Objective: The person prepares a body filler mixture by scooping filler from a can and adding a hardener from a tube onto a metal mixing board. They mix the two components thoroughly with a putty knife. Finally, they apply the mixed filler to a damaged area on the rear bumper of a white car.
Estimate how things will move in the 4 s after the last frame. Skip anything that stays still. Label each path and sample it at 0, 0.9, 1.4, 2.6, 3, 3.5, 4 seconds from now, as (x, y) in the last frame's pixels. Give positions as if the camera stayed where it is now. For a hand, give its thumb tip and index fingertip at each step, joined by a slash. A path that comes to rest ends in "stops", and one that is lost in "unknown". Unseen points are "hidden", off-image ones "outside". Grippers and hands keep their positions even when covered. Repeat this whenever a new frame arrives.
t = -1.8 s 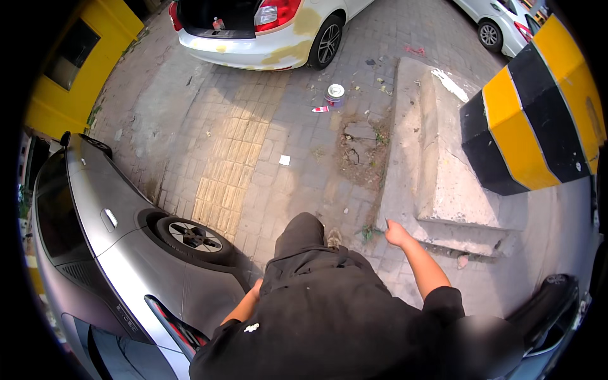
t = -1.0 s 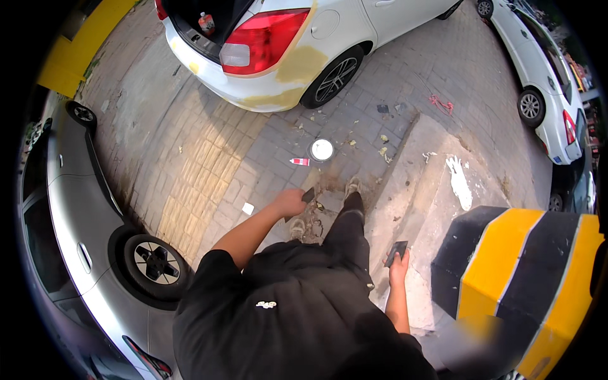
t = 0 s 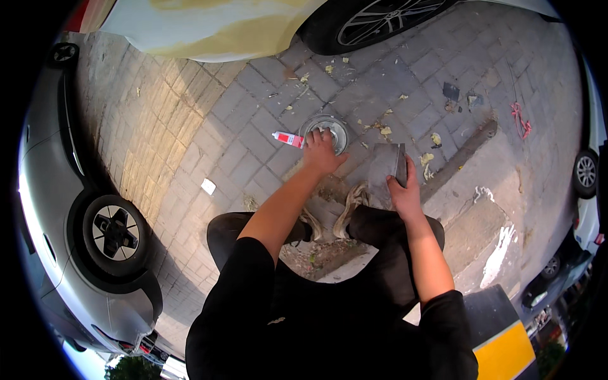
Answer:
metal mixing plate: (384, 171) (373, 107) (339, 131) hidden hidden hidden (295, 145)
metal putty scraper: (400, 165) (390, 106) (359, 117) hidden hidden (328, 137) (352, 137)
round metal can lid: (326, 134) (336, 176) stops
left hand: (347, 155)/(327, 128) (337, 195)/(353, 169) (317, 144)/(332, 134) (322, 189)/(321, 183) (322, 189)/(322, 181) (323, 183)/(325, 175) (291, 144)/(297, 140)
right hand: (392, 178)/(405, 156) (377, 119)/(392, 96) (352, 137)/(355, 109) (335, 147)/(334, 144) (330, 149)/(332, 147) (330, 141)/(330, 138) (358, 148)/(347, 130)

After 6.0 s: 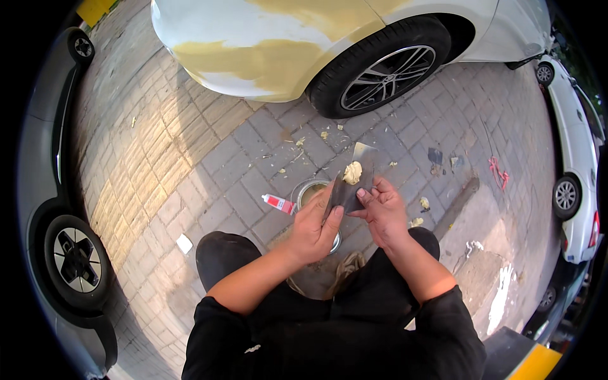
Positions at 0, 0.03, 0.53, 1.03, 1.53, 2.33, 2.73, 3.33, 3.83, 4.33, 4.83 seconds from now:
metal mixing plate: (344, 190) (342, 193) (329, 184) (360, 225) (362, 218) (351, 215) (359, 214) (370, 224) (362, 222) stops
metal putty scraper: (366, 166) (366, 168) (407, 162) hidden hidden (384, 193) (390, 196) (398, 199) (400, 202) (399, 202) (396, 191)
left hand: (339, 211)/(338, 183) (341, 212)/(340, 183) (308, 181)/(320, 169) (334, 220)/(352, 202) (329, 206)/(347, 196) (328, 207)/(340, 197) (329, 203)/(346, 192) (352, 217)/(366, 207) (343, 217)/(353, 207) (341, 211)/(352, 201) (345, 214)/(356, 203)
right hand: (361, 192)/(360, 180) (361, 192)/(360, 180) (399, 186)/(403, 168) (343, 229)/(341, 208) (347, 211)/(338, 198) (366, 211)/(356, 192) (361, 199)/(353, 190) (362, 195)/(354, 202) (365, 200)/(349, 202) (353, 203)/(345, 195) (395, 198)/(355, 186)

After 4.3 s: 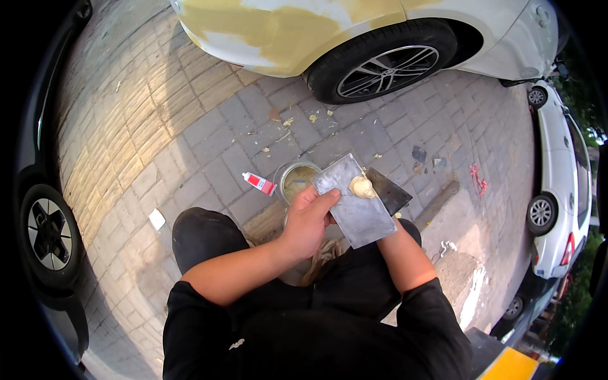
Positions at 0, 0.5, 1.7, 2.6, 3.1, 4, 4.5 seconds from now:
metal mixing plate: (355, 200) (358, 204) (352, 213) (346, 191) (343, 172) (351, 133) (361, 132)
metal putty scraper: (389, 191) (389, 179) (388, 193) (366, 144) (374, 141) (389, 134) (399, 132)
round metal can lid: (288, 220) (288, 220) (288, 220) (288, 220) (288, 220) (288, 220) (314, 218)
left hand: (337, 193)/(347, 183) (340, 196)/(352, 186) (336, 198)/(348, 193) (319, 178)/(334, 173) (312, 162)/(328, 157) (315, 193)/(312, 200) (318, 233)/(290, 211)
right hand: (343, 187)/(335, 179) (388, 185)/(348, 170) (354, 180)/(338, 185) (363, 163)/(357, 153) (335, 192)/(337, 179) (377, 153)/(375, 141) (384, 152)/(382, 141)

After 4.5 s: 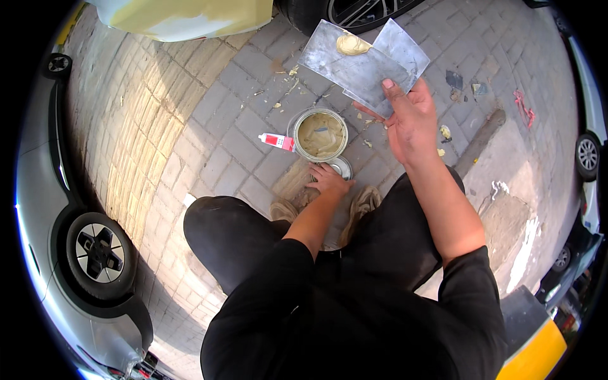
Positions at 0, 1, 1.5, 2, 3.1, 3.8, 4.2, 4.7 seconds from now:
metal mixing plate: (350, 61) (366, 46) (363, 50) (333, 94) (329, 131) stops
metal putty scraper: (401, 49) (403, 39) (400, 42) (363, 78) (344, 123) stops
round metal can lid: (337, 170) (354, 175) (325, 129) (320, 118) stops
red and white hardener tube: (277, 142) (277, 142) (277, 142) (270, 139) (275, 117) (297, 164) stops
left hand: (353, 183)/(319, 163) (355, 204)/(343, 154) (333, 156)/(314, 114) (312, 123)/(293, 114) (285, 132)/(268, 116) (304, 129)/(306, 141) (308, 128)/(311, 141) (307, 127)/(313, 137)
right hand: (390, 80)/(386, 66) (392, 61)/(388, 51) (388, 66)/(382, 55) (356, 99)/(357, 91) (294, 131)/(297, 140) (311, 134)/(305, 149) (317, 132)/(313, 145) (313, 130)/(310, 142)

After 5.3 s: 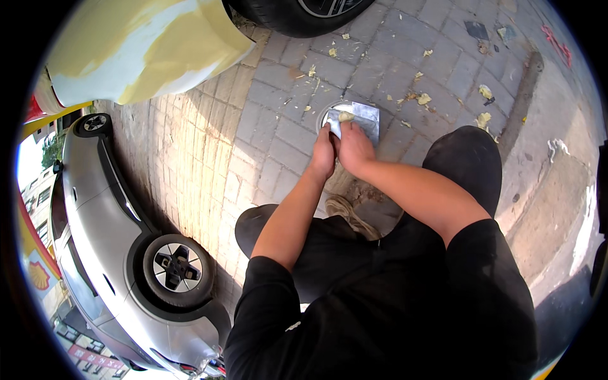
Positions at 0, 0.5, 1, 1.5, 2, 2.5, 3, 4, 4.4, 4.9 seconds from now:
red and white hardener tube: (333, 130) (320, 130) (337, 150) (341, 160) (341, 159) (341, 159) (340, 158) (342, 158) (342, 158) (318, 130)
left hand: (327, 128)/(340, 132) (316, 132)/(322, 111) (328, 119)/(340, 121) (339, 127)/(349, 138) (339, 126)/(350, 135) (339, 126)/(350, 134) (339, 126)/(349, 134) (338, 125)/(344, 135) (336, 126)/(339, 137) (310, 109)/(310, 120)
right hand: (337, 137)/(344, 129) (325, 140)/(325, 115) (337, 125)/(342, 119) (344, 129)/(349, 139) (345, 128)/(348, 138) (345, 128)/(347, 137) (344, 128)/(347, 138) (343, 127)/(345, 136) (342, 128)/(344, 137) (365, 118)/(379, 116)

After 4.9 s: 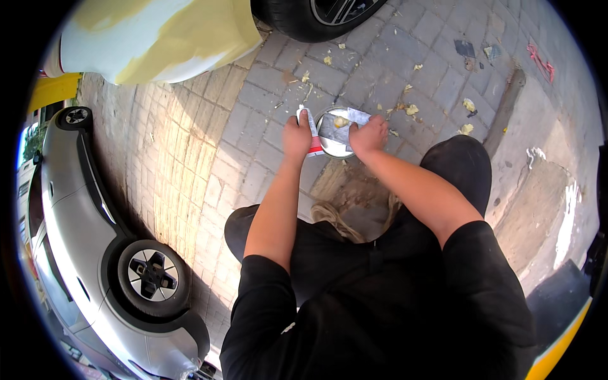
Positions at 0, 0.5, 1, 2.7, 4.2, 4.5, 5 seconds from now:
metal mixing plate: (339, 128) (358, 119) (348, 76) hidden hidden hidden hidden
metal putty scraper: (359, 117) (379, 104) (400, 62) hidden hidden hidden hidden
red and white hardener tube: (311, 133) (333, 140) (330, 142) hidden hidden hidden hidden
left hand: (304, 112)/(303, 124) (329, 129)/(328, 132) (314, 94)/(336, 105) unknown
right hand: (356, 124)/(370, 122) (375, 117)/(383, 112) (408, 89)/(396, 75) unknown

